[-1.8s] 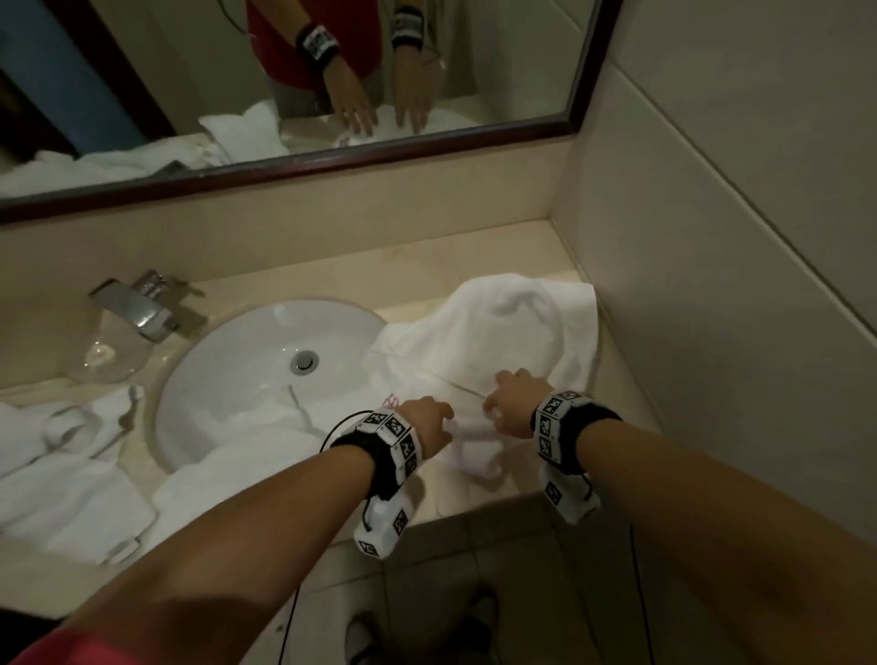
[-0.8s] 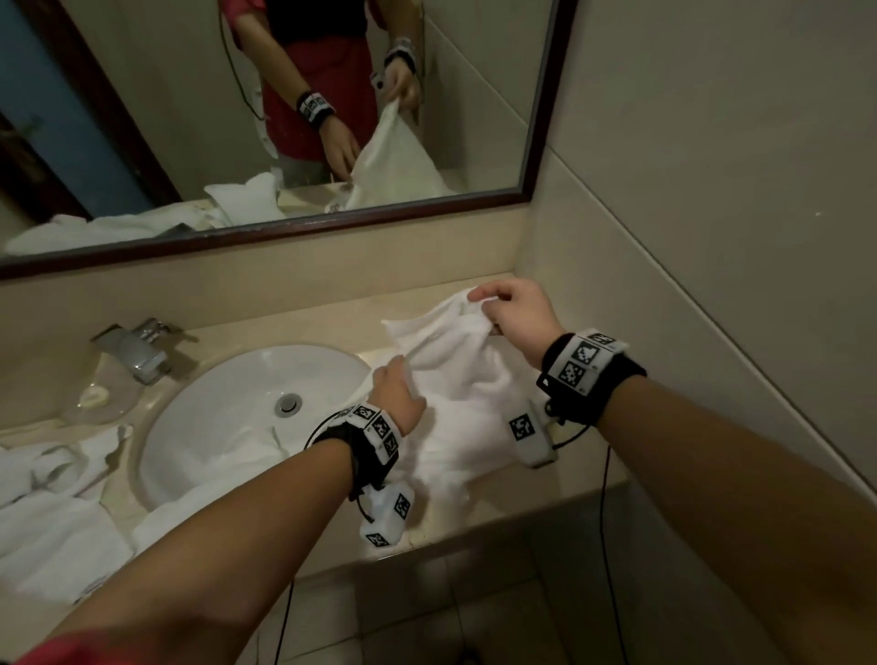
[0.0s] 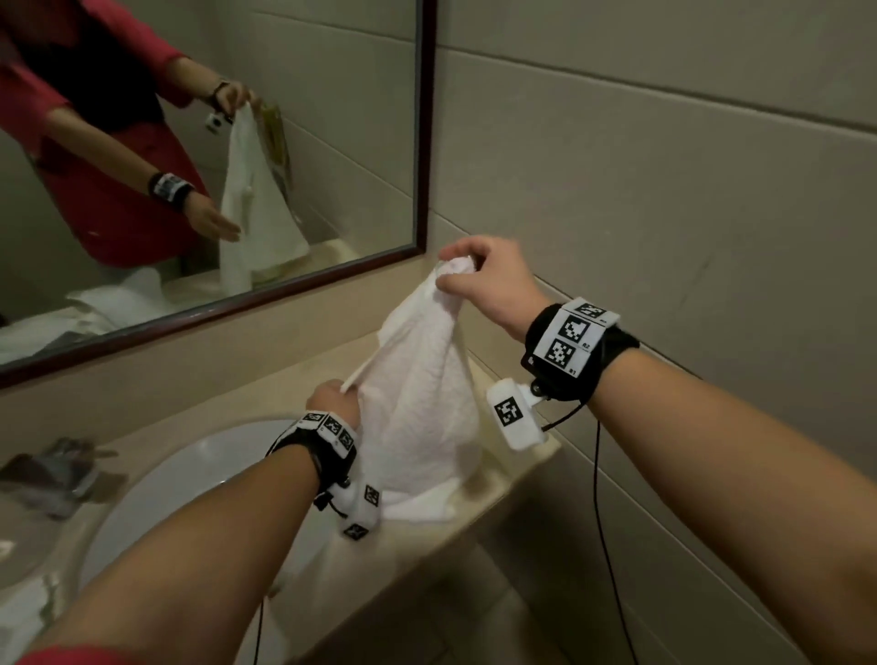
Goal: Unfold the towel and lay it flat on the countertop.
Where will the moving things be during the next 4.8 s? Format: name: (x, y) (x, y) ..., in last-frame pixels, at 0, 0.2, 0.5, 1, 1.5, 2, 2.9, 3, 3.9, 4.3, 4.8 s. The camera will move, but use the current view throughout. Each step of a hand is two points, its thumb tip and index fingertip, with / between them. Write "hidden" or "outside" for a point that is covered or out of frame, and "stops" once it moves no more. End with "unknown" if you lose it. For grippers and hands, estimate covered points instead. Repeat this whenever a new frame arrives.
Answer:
white towel with red flower logo: (418, 404) (413, 405) (404, 380) (448, 442) (461, 467) (473, 465) (452, 470) (453, 471) (444, 460) (439, 462) (446, 463)
left hand: (349, 387)/(357, 397) (327, 363)/(337, 360) (301, 292)/(315, 281) (351, 263)/(360, 258) (398, 342)/(403, 341) (442, 360)/(449, 360) (377, 427)/(361, 424) (374, 427)/(354, 429) (337, 368)/(330, 368) (308, 396)/(299, 370) (319, 384)/(305, 374)
right hand: (441, 279)/(438, 257) (472, 289)/(464, 269) (507, 286)/(511, 281) (522, 378)/(549, 381) (536, 467)/(565, 457) (541, 430)/(552, 429) (452, 424)/(444, 409) (453, 424)/(446, 412) (432, 375)/(420, 366) (429, 385)/(415, 383) (425, 390)/(422, 375)

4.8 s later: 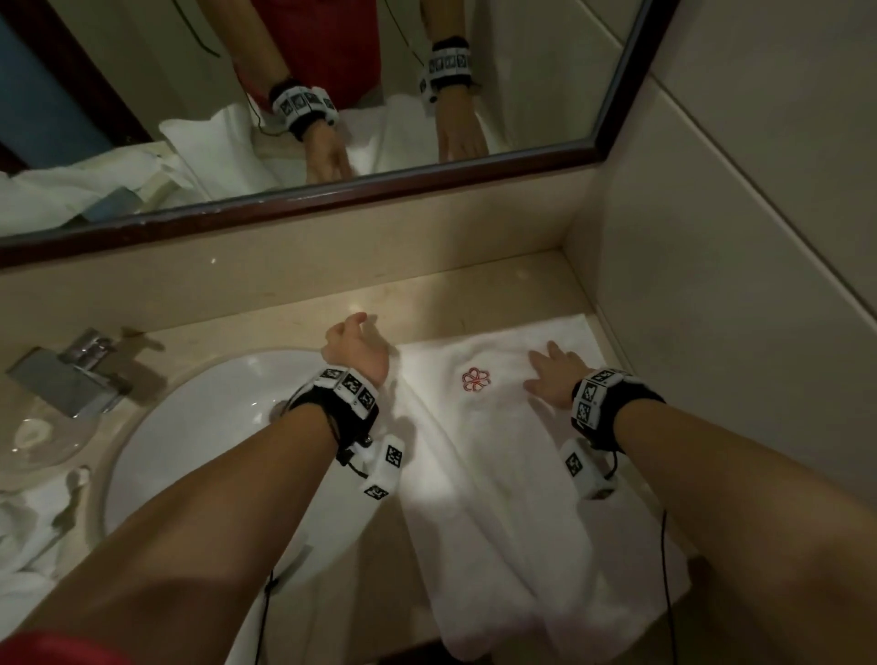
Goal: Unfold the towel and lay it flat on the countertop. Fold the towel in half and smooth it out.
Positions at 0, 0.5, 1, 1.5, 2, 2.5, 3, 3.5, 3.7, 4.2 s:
white towel with red flower logo: (523, 487) (513, 479) (505, 453) (511, 433) (510, 439) (503, 435) stops
left hand: (381, 342)/(369, 319) (458, 424)/(427, 375) (448, 372)/(416, 328) (449, 343)/(416, 303) (448, 344)/(420, 304) (481, 424)/(463, 379) (493, 544)/(483, 488) (488, 627)/(482, 594) (486, 606)/(481, 599) (458, 620)/(463, 624)
right hand: (527, 385)/(530, 354) (520, 404)/(523, 364) (507, 358)/(512, 325) (503, 321)/(506, 291) (510, 327)/(511, 294) (537, 398)/(542, 357) (578, 544)/(593, 490) (648, 611)/(664, 577) (650, 568)/(661, 561) (652, 566)/(663, 568)

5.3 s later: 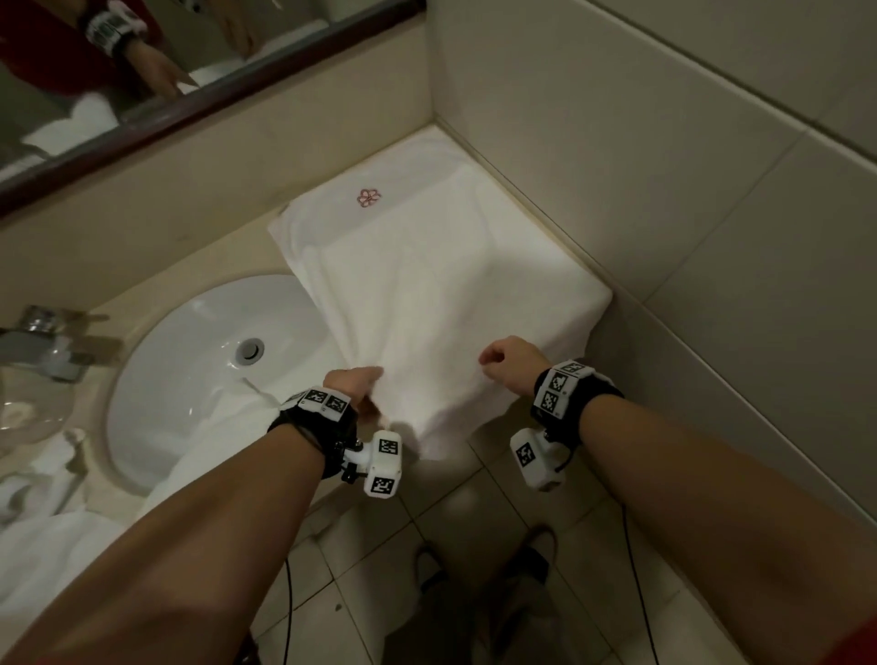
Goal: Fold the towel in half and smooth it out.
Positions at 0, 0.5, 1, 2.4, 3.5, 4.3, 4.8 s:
left hand: (387, 374)/(377, 386) (407, 440)/(397, 433) (369, 400)/(361, 399) (333, 312)/(314, 297) (341, 247)/(327, 220) (325, 305)/(318, 294) (330, 324)/(336, 312)
right hand: (487, 365)/(482, 361) (487, 369)/(482, 362) (501, 356)/(494, 353) (453, 316)/(449, 300) (426, 312)/(440, 270) (443, 407)/(454, 412) (399, 439)/(418, 435)

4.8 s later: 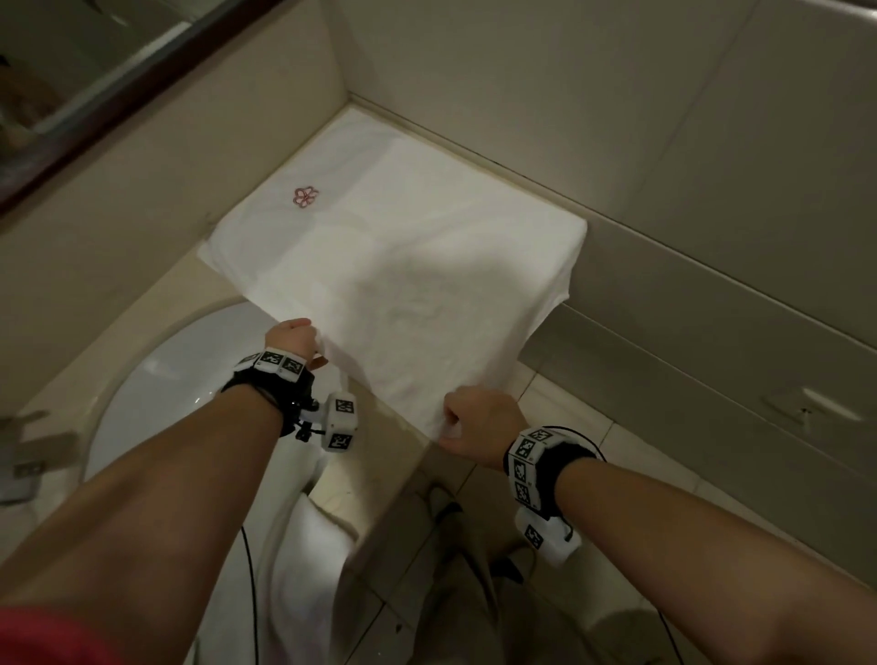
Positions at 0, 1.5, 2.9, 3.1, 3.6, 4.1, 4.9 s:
white towel with red flower logo: (404, 274) (394, 231) (456, 216) (454, 213) (420, 203) (413, 206) (442, 199)
left hand: (316, 338)/(318, 324) (310, 273)/(272, 254) (432, 162)/(401, 146) (411, 172)/(396, 161) (327, 193)/(328, 197) (334, 149)/(333, 167) (324, 96)/(337, 92)
right hand: (438, 428)/(454, 417) (486, 314)/(488, 319) (576, 230)/(560, 229) (564, 223)/(549, 218) (483, 204)/(479, 193) (453, 200)/(465, 196) (479, 154)/(469, 140)

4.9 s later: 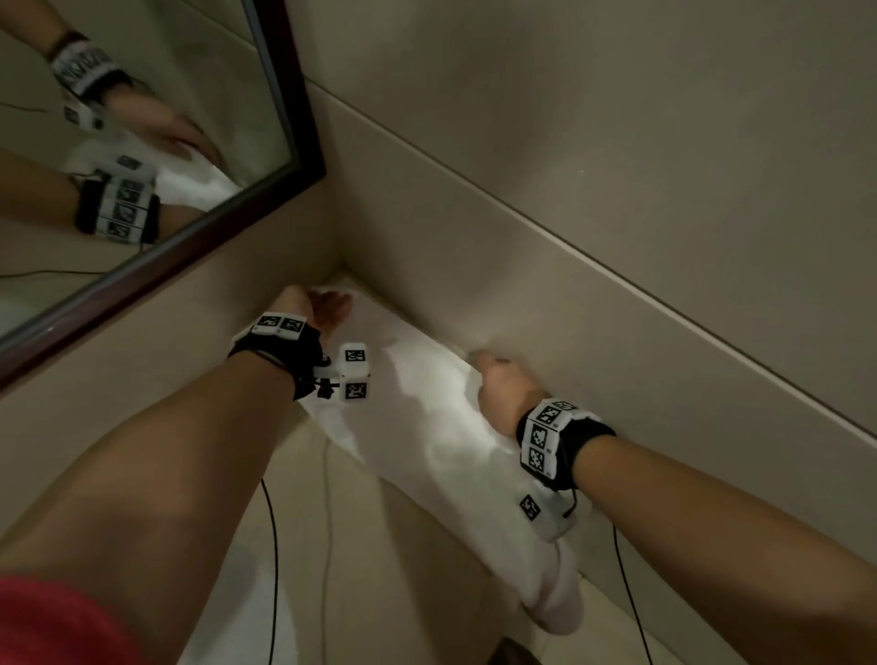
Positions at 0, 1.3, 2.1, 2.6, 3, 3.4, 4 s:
white towel with red flower logo: (438, 432) (411, 427) (406, 422) (411, 421) stops
left hand: (313, 291)/(328, 289) (267, 348)/(253, 348) (271, 332)/(271, 338) (266, 328)/(270, 346) (260, 335)/(269, 349) (258, 336)/(261, 345) (242, 350)/(246, 359)
right hand: (486, 388)/(474, 360) (378, 329)/(365, 310) (339, 302)/(332, 290) (358, 300)/(357, 286) (356, 306)/(356, 293) (351, 318)/(348, 287) (348, 341)/(328, 308)

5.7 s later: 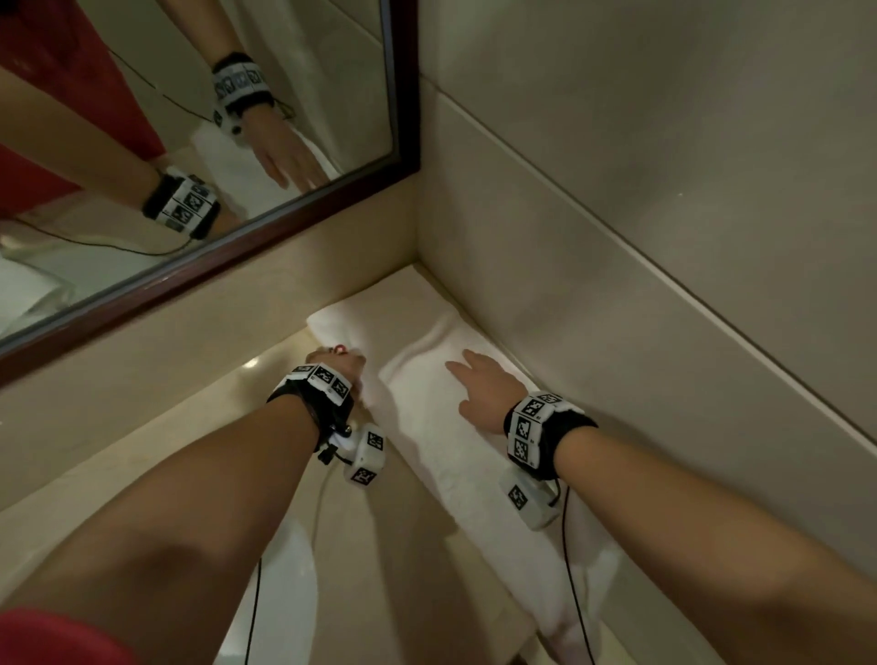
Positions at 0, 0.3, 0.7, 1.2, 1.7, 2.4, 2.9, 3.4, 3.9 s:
white towel with red flower logo: (452, 432) (458, 432) (462, 435) (459, 434) (457, 429) (463, 433) (478, 443) (478, 443) (492, 457)
left hand: (362, 355)/(360, 367) (362, 355)/(347, 349) (390, 311)/(384, 310) (398, 294)/(391, 275) (430, 312)/(413, 294) (441, 338)/(436, 316) (458, 417)/(453, 374) (519, 563)/(512, 521) (581, 620)/(558, 578)
right hand: (467, 399)/(451, 358) (506, 416)/(486, 373) (486, 384)/(472, 350) (473, 367)/(462, 339) (484, 368)/(467, 344) (487, 405)/(469, 379) (526, 495)/(511, 447) (607, 639)/(602, 578) (623, 619)/(622, 572)

